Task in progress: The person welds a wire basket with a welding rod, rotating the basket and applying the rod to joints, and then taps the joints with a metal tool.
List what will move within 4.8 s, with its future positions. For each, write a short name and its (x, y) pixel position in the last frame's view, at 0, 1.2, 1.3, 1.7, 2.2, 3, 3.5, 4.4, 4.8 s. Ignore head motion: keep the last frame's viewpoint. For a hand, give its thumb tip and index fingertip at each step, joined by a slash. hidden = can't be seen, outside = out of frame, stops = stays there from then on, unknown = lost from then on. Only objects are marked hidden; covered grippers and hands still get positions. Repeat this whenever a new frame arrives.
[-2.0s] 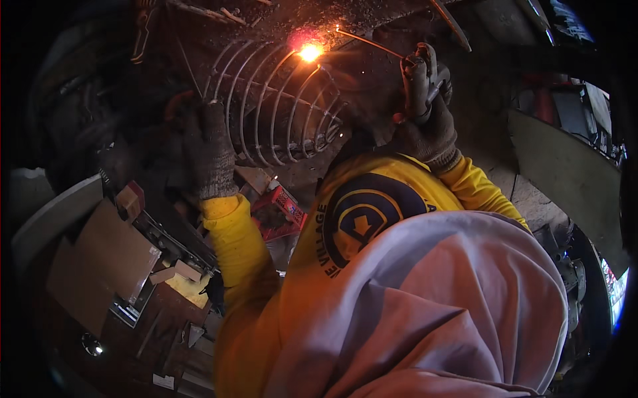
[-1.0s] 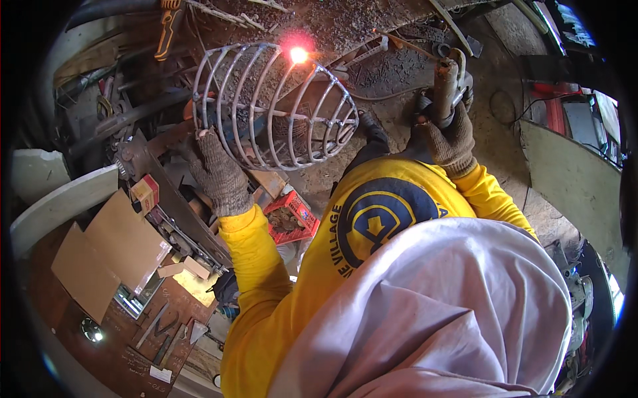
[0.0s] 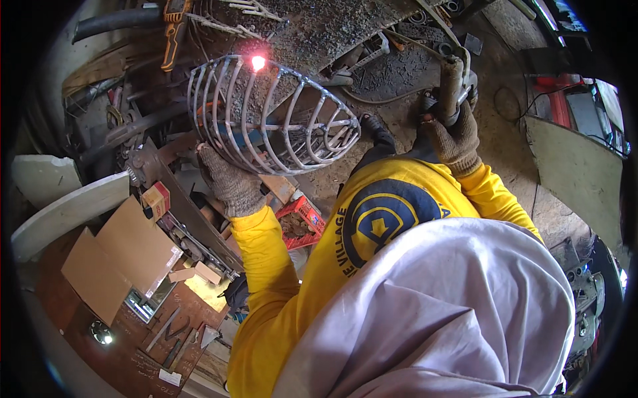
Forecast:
welded wire basket: (269, 115) (275, 116) (274, 116) (275, 116) (254, 114) (275, 125) (276, 122) (265, 91) (275, 76)
electrode holder with welding rod: (454, 87) (450, 86) (449, 86) (452, 82) (462, 69) (469, 68) (475, 61) hidden hidden
left hand: (197, 152)/(209, 129) (198, 148)/(213, 120) (198, 147)/(214, 118) (205, 143)/(226, 113) (198, 171)/(204, 150) (233, 191)/(230, 179) (227, 193)/(227, 181) (216, 136)/(205, 124) (235, 107)/(222, 114)
right hand: (426, 118)/(439, 100) (426, 120)/(441, 100) (424, 120)/(440, 100) (426, 118)/(444, 97) (436, 104)/(448, 89) (442, 99)/(452, 93) (450, 94)/(458, 82) (561, 62)/(577, 64) unknown

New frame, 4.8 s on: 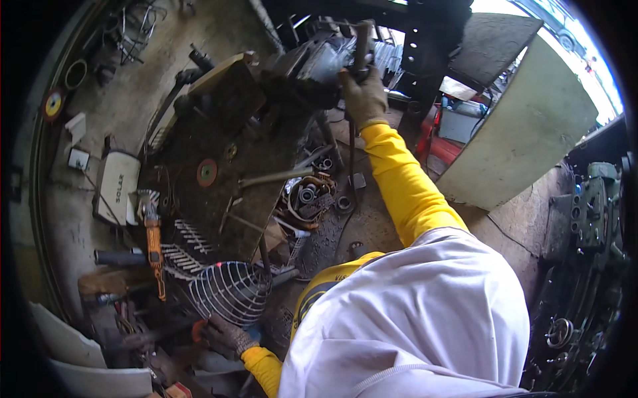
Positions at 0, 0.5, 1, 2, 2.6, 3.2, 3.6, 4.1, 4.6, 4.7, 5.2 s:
welded wire basket: (229, 293) (230, 288) (228, 298) (227, 289) (210, 298) (211, 291) (222, 288) stops
electrode holder with welding rod: (362, 55) (366, 63) (345, 178) (303, 253) (243, 259) (277, 236) (311, 248) (319, 273) (298, 275) (296, 278) (289, 284)
left hand: (212, 315)/(208, 321) (210, 310)/(209, 313) (202, 320)/(204, 316) (202, 315)/(212, 310) (198, 310)/(207, 311) (202, 310)/(209, 308) (196, 314)/(200, 312) (195, 311)/(200, 306) (202, 317)/(194, 313) (206, 317)/(194, 313) (212, 316)/(197, 314)
right hand: (345, 73)/(363, 71) (348, 85)/(360, 80) (347, 202)/(343, 188) (307, 289)/(307, 265) (262, 279)/(267, 264) (291, 261)/(294, 252) (312, 279)/(312, 258) (311, 301)/(320, 281) (297, 303)/(302, 281) (295, 305)/(299, 284) (298, 302)/(280, 286)

